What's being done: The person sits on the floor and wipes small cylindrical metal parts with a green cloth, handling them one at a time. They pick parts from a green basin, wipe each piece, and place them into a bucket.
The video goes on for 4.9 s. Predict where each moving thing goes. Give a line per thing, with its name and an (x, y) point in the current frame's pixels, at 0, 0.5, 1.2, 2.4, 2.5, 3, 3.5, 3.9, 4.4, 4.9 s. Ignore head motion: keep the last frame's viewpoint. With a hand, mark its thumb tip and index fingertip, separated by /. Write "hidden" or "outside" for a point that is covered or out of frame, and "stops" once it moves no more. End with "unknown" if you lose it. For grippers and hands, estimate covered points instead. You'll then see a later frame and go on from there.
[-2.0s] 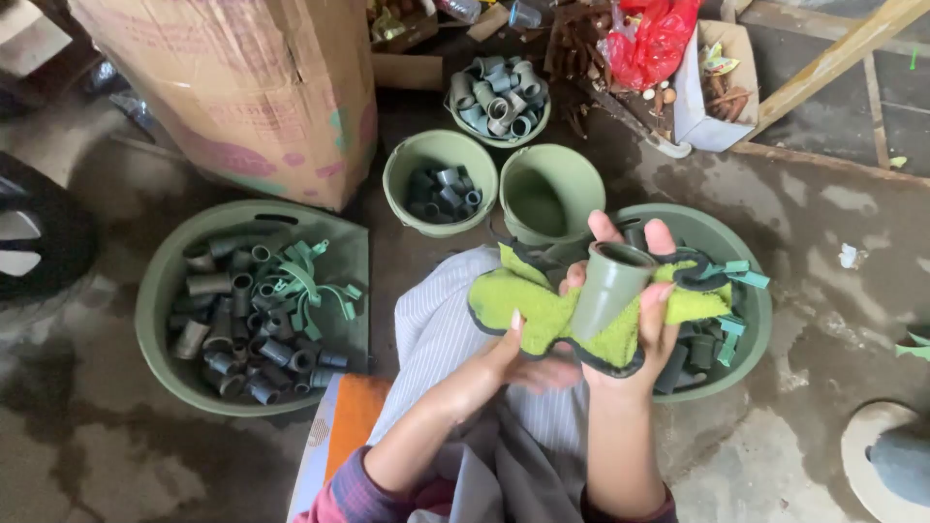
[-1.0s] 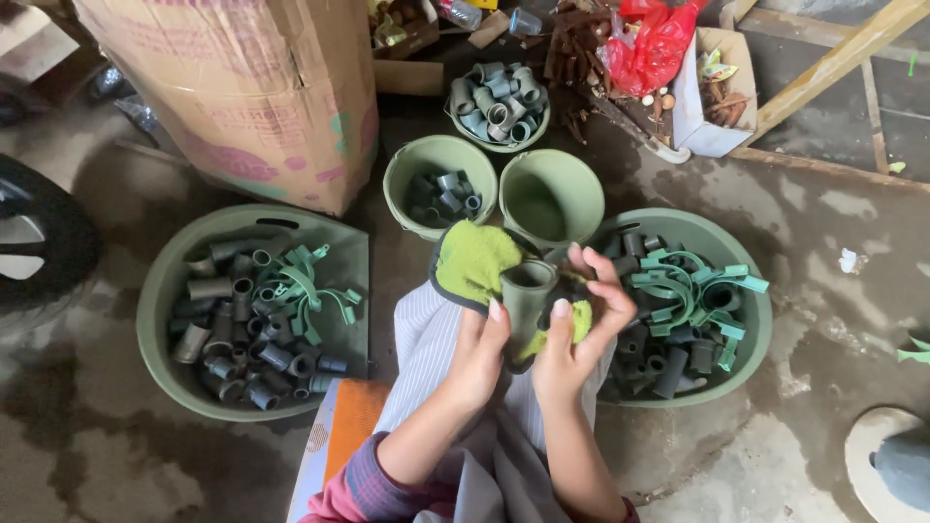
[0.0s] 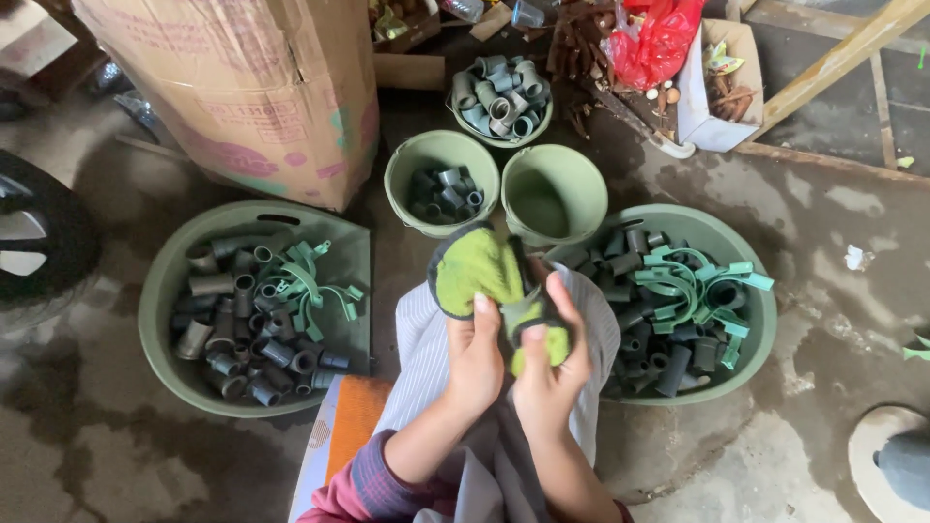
green cloth with dark edging: (487, 276) (474, 271) (457, 275) (492, 282) (486, 279) (481, 280) (479, 280) (494, 285) (487, 287) (592, 263)
smooth gray-green pipe coupling: (525, 312) (510, 299) (507, 321) (522, 332) (525, 331) (530, 300) (511, 318) (516, 327) (496, 343) (446, 305)
left hand: (481, 296)/(497, 267) (488, 283)/(491, 245) (471, 279)/(460, 254) (483, 314)/(503, 280) (481, 303)/(508, 272) (492, 298)/(488, 262) (538, 339)/(513, 290) (542, 357)/(514, 276) (501, 337)/(499, 295) (444, 270)/(471, 267)
right hand: (538, 326)/(559, 284) (497, 337)/(508, 295) (517, 323)/(538, 261) (547, 317)/(562, 273) (564, 322)/(563, 272) (536, 326)/(525, 297) (550, 318)/(613, 281) (583, 360)/(554, 312) (536, 303)/(547, 246) (645, 244)/(643, 215)

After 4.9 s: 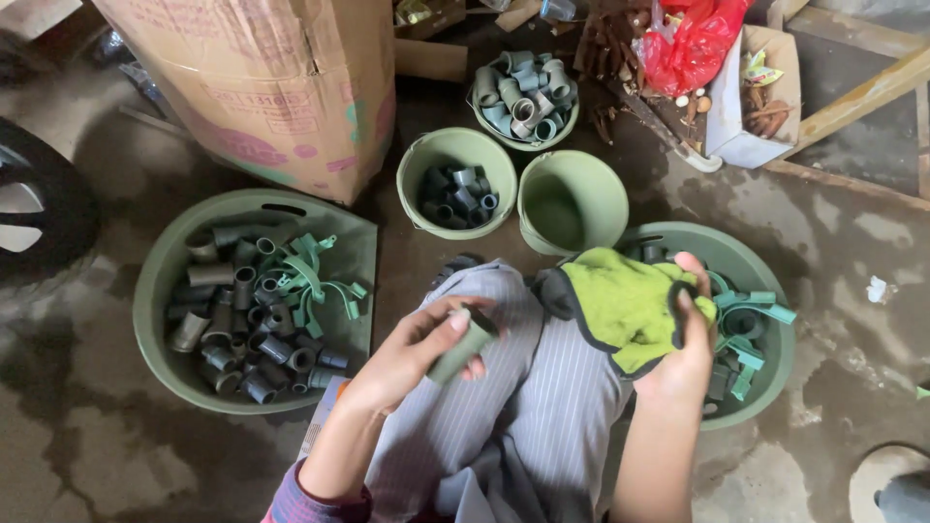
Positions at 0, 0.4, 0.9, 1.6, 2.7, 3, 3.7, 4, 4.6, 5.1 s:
green cloth with dark edging: (622, 305) (604, 221) (508, 216) (476, 200) (248, 347) (299, 277) (565, 260) (595, 291) (535, 314) (534, 314)
smooth gray-green pipe coupling: (462, 344) (441, 206) (457, 193) (468, 183) stops
gray threaded pipe adapter: hidden hidden hidden hidden (223, 351) (236, 285) (479, 294) (523, 324) (510, 358) (513, 359)
left hand: (465, 313)/(492, 305) (439, 178)/(440, 178) (459, 180)/(448, 192) (425, 231)/(428, 236) (235, 350)/(205, 358) (247, 295)/(241, 281) (484, 312)/(484, 259) (519, 339)/(514, 306) (512, 366)/(515, 340) (516, 370)/(522, 338)
right hand: (684, 292)/(683, 259) (610, 205)/(599, 185) (514, 180)/(496, 178) (473, 165)/(460, 165) (231, 343)/(218, 332) (244, 254)/(301, 255) (576, 223)/(585, 242) (657, 327)/(609, 261) (550, 352)/(553, 339) (550, 351)/(549, 337)

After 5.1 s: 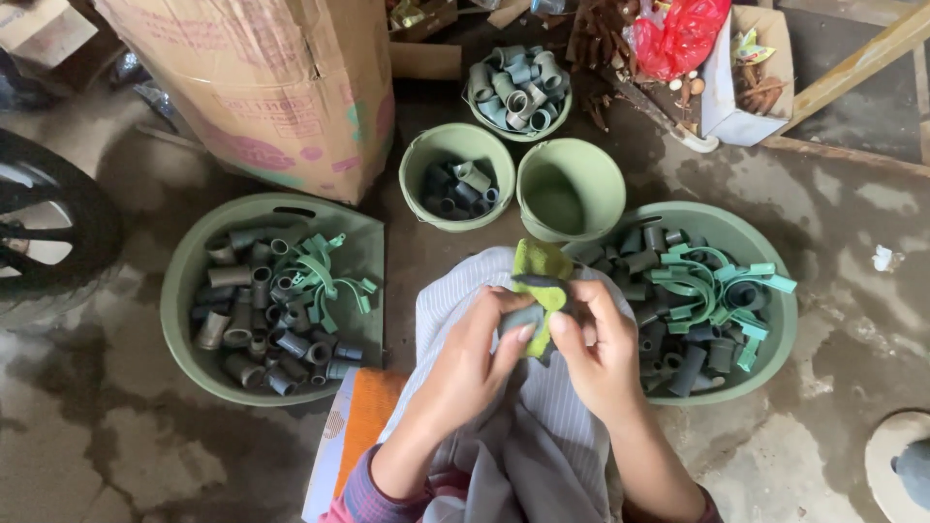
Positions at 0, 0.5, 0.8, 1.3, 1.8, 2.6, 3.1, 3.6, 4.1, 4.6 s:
green cloth with dark edging: (541, 280) (540, 281) (542, 278) (540, 286) (536, 288) (543, 283) (547, 282) (551, 286) (552, 305) (541, 293)
gray threaded pipe adapter: (523, 323) (515, 314) (519, 317) (522, 327) (506, 317) (524, 329) (530, 324) (526, 323) (481, 315) (503, 332)
left hand: (526, 329)/(530, 302) (516, 316)/(522, 297) (523, 326)/(526, 298) (506, 312)/(527, 310) (498, 313)/(510, 295) (506, 302)/(521, 321) (546, 355)/(551, 323) (533, 342)/(517, 304) (449, 324)/(479, 294) (461, 323)/(494, 329)
right hand: (558, 314)/(557, 303) (543, 326)/(557, 298) (552, 321)/(550, 291) (555, 335)/(564, 334) (532, 341)/(548, 319) (552, 332)/(563, 349) (568, 318)/(561, 327) (567, 333)/(566, 329) (583, 317)/(578, 316) (535, 346)/(529, 336)

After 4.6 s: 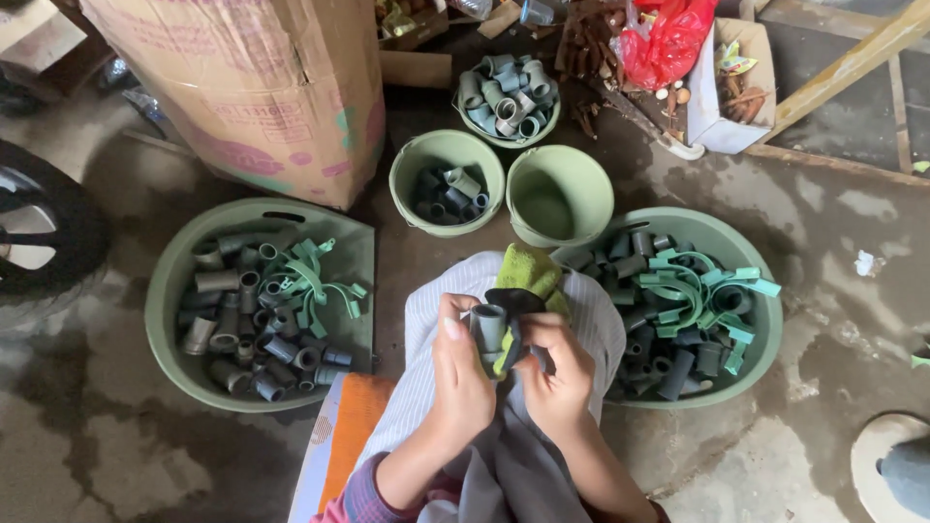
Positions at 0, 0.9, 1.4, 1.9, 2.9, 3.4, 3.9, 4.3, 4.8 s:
green cloth with dark edging: (527, 293) (550, 304) (530, 294) (535, 286) stops
gray threaded pipe adapter: (490, 331) (515, 341) (515, 331) (531, 322) (543, 317) (551, 319) (538, 322) (548, 319) (540, 322)
left hand: (448, 323)/(482, 329) (484, 320)/(522, 287) (494, 322)/(515, 301) (508, 330)/(515, 298) (533, 334)/(527, 299) (542, 331)/(546, 312) (513, 327)/(513, 310) (526, 331)/(546, 331) (518, 326)/(526, 308)
right hand: (522, 346)/(516, 336) (574, 331)/(570, 314) (547, 327)/(539, 337) (548, 329)/(550, 328) (570, 307)/(565, 321) (560, 337)/(574, 333) (569, 335)/(567, 329) (559, 325)/(573, 327) (541, 334)/(562, 327)

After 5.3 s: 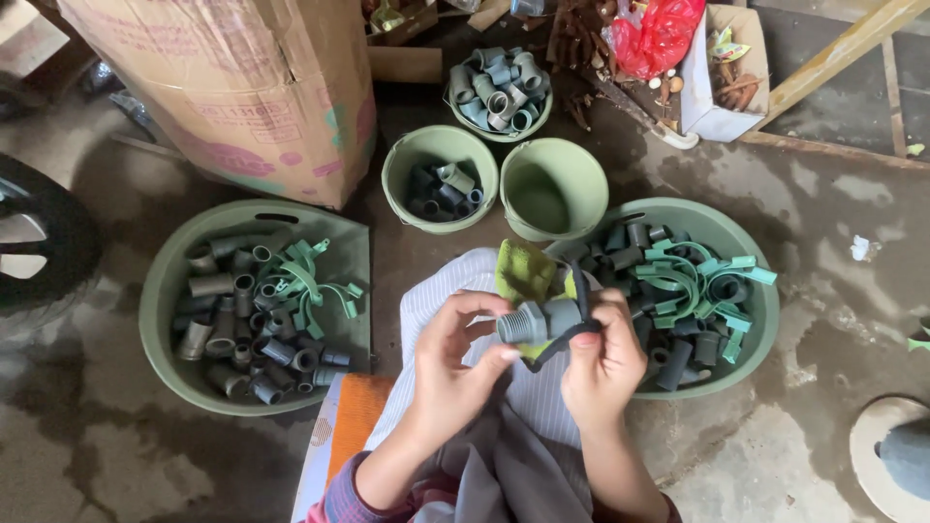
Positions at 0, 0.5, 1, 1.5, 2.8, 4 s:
green cloth with dark edging: (539, 285) (537, 286) (530, 282) (558, 297) (528, 293) (520, 271)
gray threaded pipe adapter: (536, 323) (541, 331) (525, 324) (502, 311) (491, 308) (513, 329)
left hand: (514, 349)/(503, 310) (505, 339)/(523, 318) (519, 345)/(497, 320) (476, 307)/(477, 295) (489, 309)/(477, 312) (494, 313)/(531, 296)
right hand: (586, 336)/(578, 330) (582, 328)/(586, 339) (547, 339)/(556, 326) (631, 310)/(603, 317) (530, 362)/(517, 352) (525, 331)/(527, 307)

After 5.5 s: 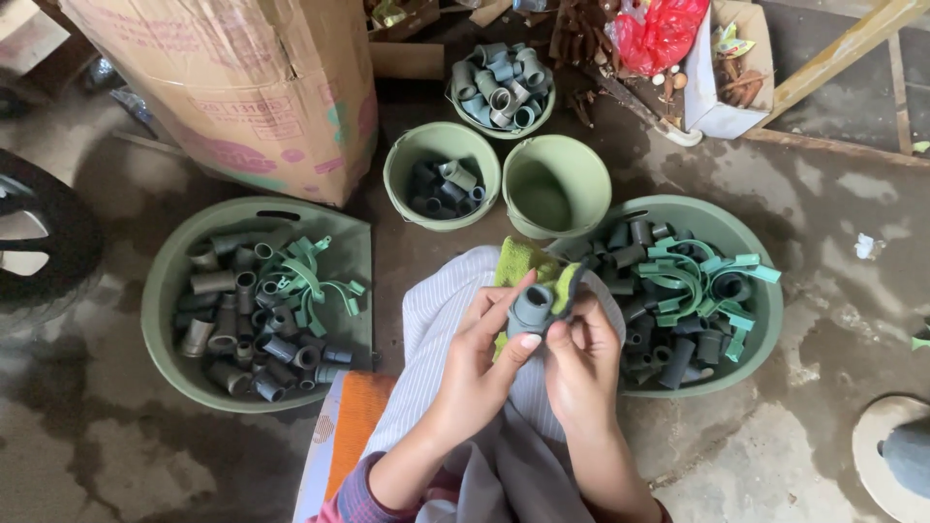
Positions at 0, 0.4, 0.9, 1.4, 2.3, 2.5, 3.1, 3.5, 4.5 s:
green cloth with dark edging: (532, 270) (529, 269) (520, 263) (526, 266) (523, 271) (524, 265) (522, 285) (520, 287) (524, 309)
gray threaded pipe adapter: (530, 312) (535, 308) (530, 299) (528, 302) (528, 326) (533, 317) (509, 335) (510, 326) (528, 310)
left hand: (536, 334)/(530, 275) (530, 329)/(519, 294) (524, 322)/(512, 288) (535, 329)/(532, 296) (534, 356)/(521, 265) (527, 345)/(516, 258) (477, 310)/(495, 334) (477, 285)/(500, 318) (484, 268)/(507, 296)
right hand: (558, 327)/(555, 317) (541, 323)/(547, 302) (530, 318)/(538, 292) (542, 316)/(547, 292) (550, 347)/(535, 293) (545, 345)/(542, 311) (517, 334)/(526, 326) (516, 335)/(525, 305) (532, 327)/(557, 320)

